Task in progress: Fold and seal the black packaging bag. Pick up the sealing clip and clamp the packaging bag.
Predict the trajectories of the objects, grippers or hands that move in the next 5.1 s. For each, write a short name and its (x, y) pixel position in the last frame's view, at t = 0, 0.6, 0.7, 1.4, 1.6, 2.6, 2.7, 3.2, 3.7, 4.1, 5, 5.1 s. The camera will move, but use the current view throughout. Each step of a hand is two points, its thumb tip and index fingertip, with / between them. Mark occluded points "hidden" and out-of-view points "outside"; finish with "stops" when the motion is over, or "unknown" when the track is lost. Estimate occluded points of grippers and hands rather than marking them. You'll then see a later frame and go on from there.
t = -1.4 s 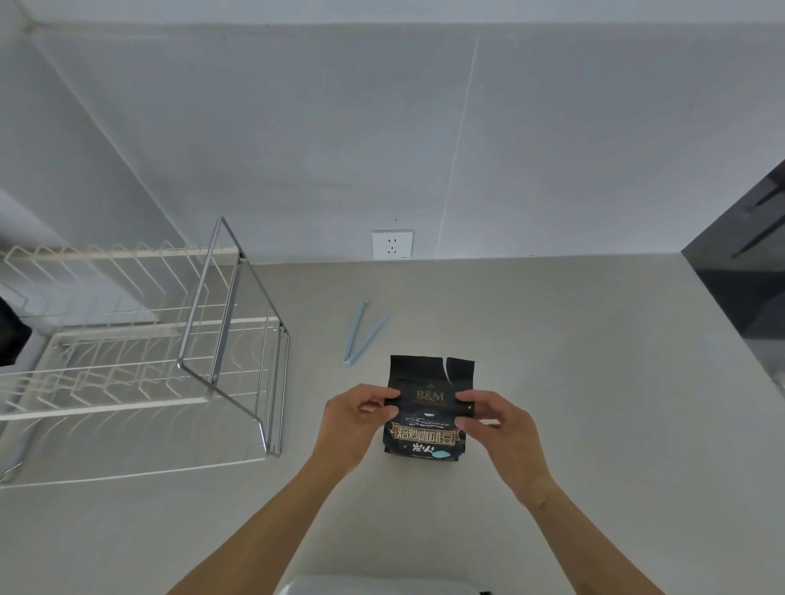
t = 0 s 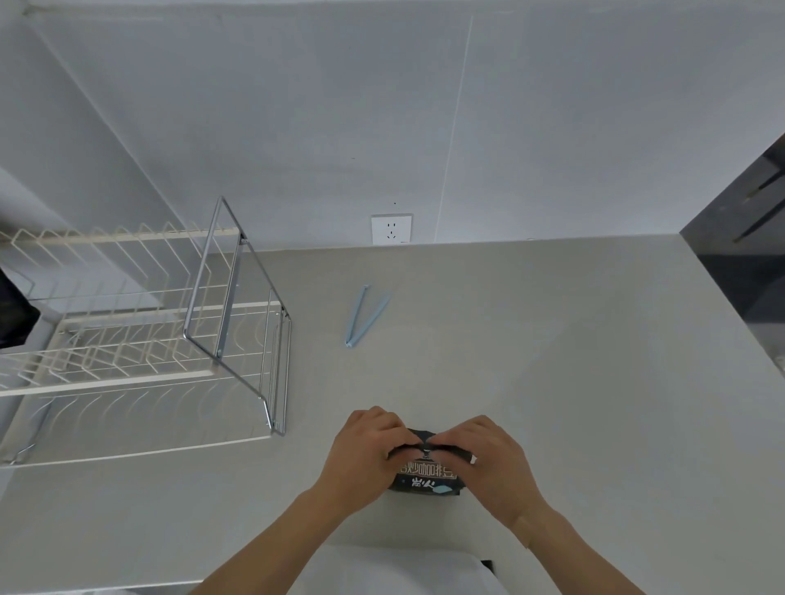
light blue sealing clip: (364, 318) (364, 318) (364, 318) (364, 318) (364, 318) (367, 321) (365, 325) (400, 382) (425, 429) (430, 445) (439, 448) (439, 447)
left hand: (419, 447)/(416, 441) (419, 441)/(402, 446) (418, 442)/(393, 447) (386, 438)/(382, 440) (384, 436)/(379, 438) (351, 345)/(349, 340) (347, 345)/(347, 344) (362, 406)/(367, 397) (374, 443)/(381, 433) (385, 441)/(387, 424) (394, 446)/(396, 430) (393, 446)/(395, 430)
right hand: (435, 455)/(433, 446) (435, 450)/(452, 456) (436, 453)/(460, 460) (460, 452)/(464, 453) (453, 457)/(462, 451) (440, 469)/(441, 440) stops

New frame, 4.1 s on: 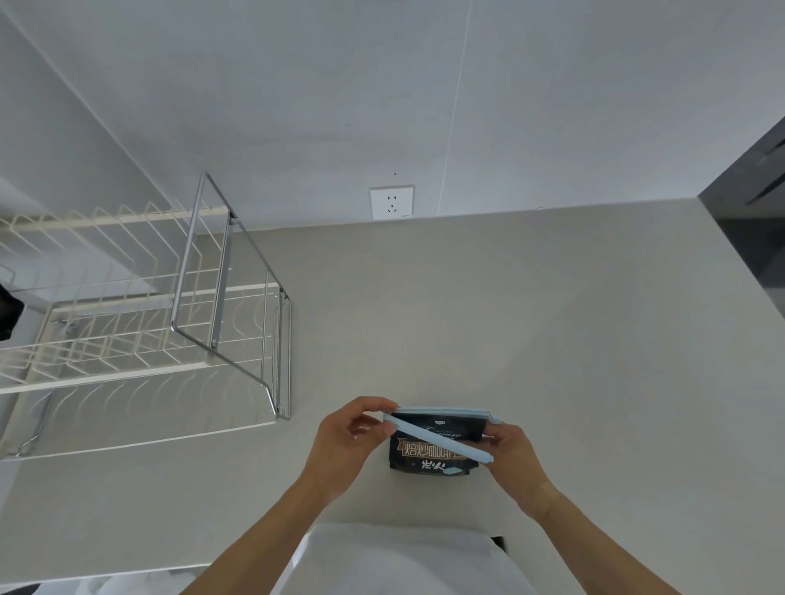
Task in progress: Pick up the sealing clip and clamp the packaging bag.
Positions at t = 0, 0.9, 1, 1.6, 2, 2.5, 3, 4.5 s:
black coffee bag: (434, 445) (435, 446) (435, 447) (437, 445) (436, 447) (436, 449) (435, 448) (456, 454)
light blue sealing clip: (438, 426) (449, 425) (449, 425) (450, 425) (448, 432) (452, 437) (450, 437) (483, 439)
left hand: (393, 425)/(394, 409) (402, 430)/(403, 414) (401, 429)/(402, 414) (401, 428)/(402, 416) (401, 429)/(400, 419) (400, 433)/(399, 425) (398, 434)/(398, 425) (470, 426)/(473, 419)
right hand: (458, 445)/(451, 425) (453, 448)/(452, 427) (453, 447)/(453, 426) (476, 449)/(475, 414) (473, 444)/(479, 437) (473, 446)/(485, 447) (472, 448)/(483, 449) (474, 440)/(476, 425)

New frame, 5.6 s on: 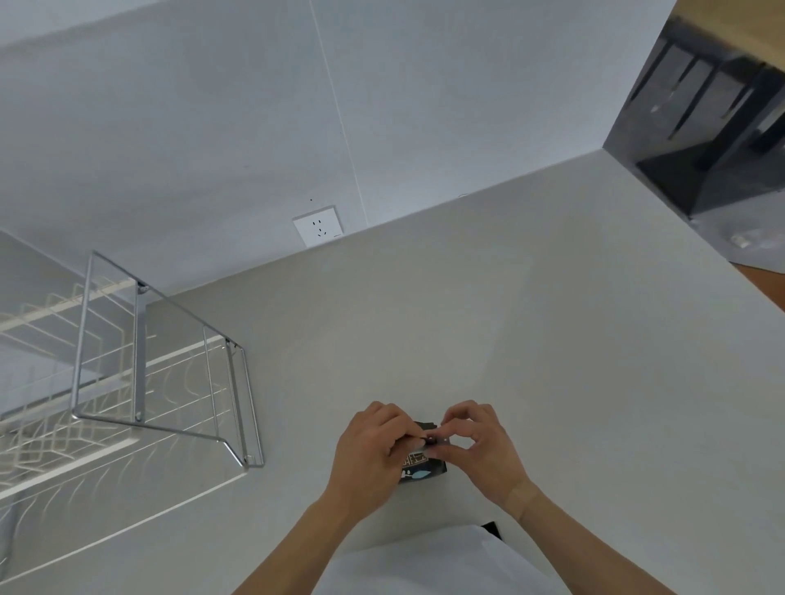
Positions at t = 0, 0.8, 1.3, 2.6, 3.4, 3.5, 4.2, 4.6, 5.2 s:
black coffee bag: (421, 456) (382, 460) (371, 471) (374, 474) (375, 470) (376, 471) (378, 471) (375, 473) (414, 461)
light blue sealing clip: (424, 443) (371, 448) (356, 456) (362, 461) (364, 460) (364, 462) (368, 462) (366, 462) (426, 453)
left hand: (414, 439)/(418, 441) (353, 454)/(350, 442) (359, 454)/(352, 443) (360, 460)/(357, 452) (354, 469)/(350, 453) (353, 467)/(351, 454) (361, 465)/(358, 459) (361, 463)/(357, 460) (417, 445)/(420, 429)
right hand: (423, 450)/(424, 438) (380, 449)/(376, 436) (364, 453)/(357, 450) (365, 463)/(359, 456) (366, 458)/(366, 452) (362, 461)/(366, 454) (366, 457)/(369, 461) (367, 463)/(372, 464) (423, 468)/(417, 444)

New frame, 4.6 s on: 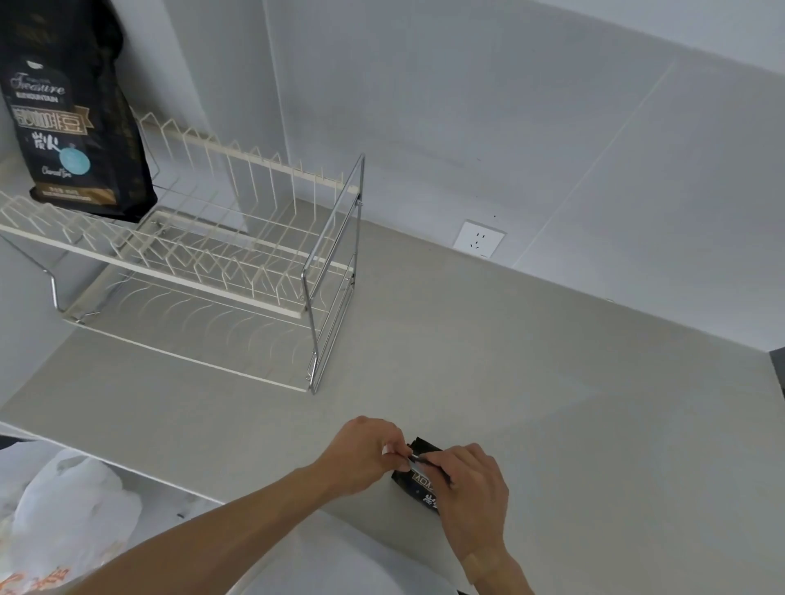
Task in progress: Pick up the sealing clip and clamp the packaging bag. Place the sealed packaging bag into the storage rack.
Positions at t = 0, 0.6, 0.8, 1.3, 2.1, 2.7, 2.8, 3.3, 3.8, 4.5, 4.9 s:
black coffee bag: (420, 478) (462, 497) (466, 499) (457, 486) (437, 477) (488, 502) (504, 502) (512, 424) (314, 176) (188, 175) (202, 201)
light blue sealing clip: (417, 464) (477, 499) (479, 499) (464, 487) (446, 475) (501, 495) (517, 496) (536, 415) (341, 151) (200, 162) (214, 192)
left hand: (410, 460)/(407, 455) (476, 487)/(483, 475) (475, 482)/(479, 484) (448, 492)/(468, 442) (404, 498)/(414, 446) (439, 525)/(460, 467) (449, 529)/(472, 467) (438, 469)/(473, 381) (227, 247)/(261, 140) (142, 220)/(159, 153) (164, 232)/(176, 177)
right hand: (421, 466)/(423, 470) (463, 508)/(474, 485) (464, 502)/(478, 483) (451, 529)/(486, 469) (445, 526)/(472, 482) (497, 564)/(536, 524) (513, 571)/(552, 523) (513, 494)/(557, 420) (317, 278)/(364, 202) (201, 231)/(226, 182) (213, 252)/(236, 206)

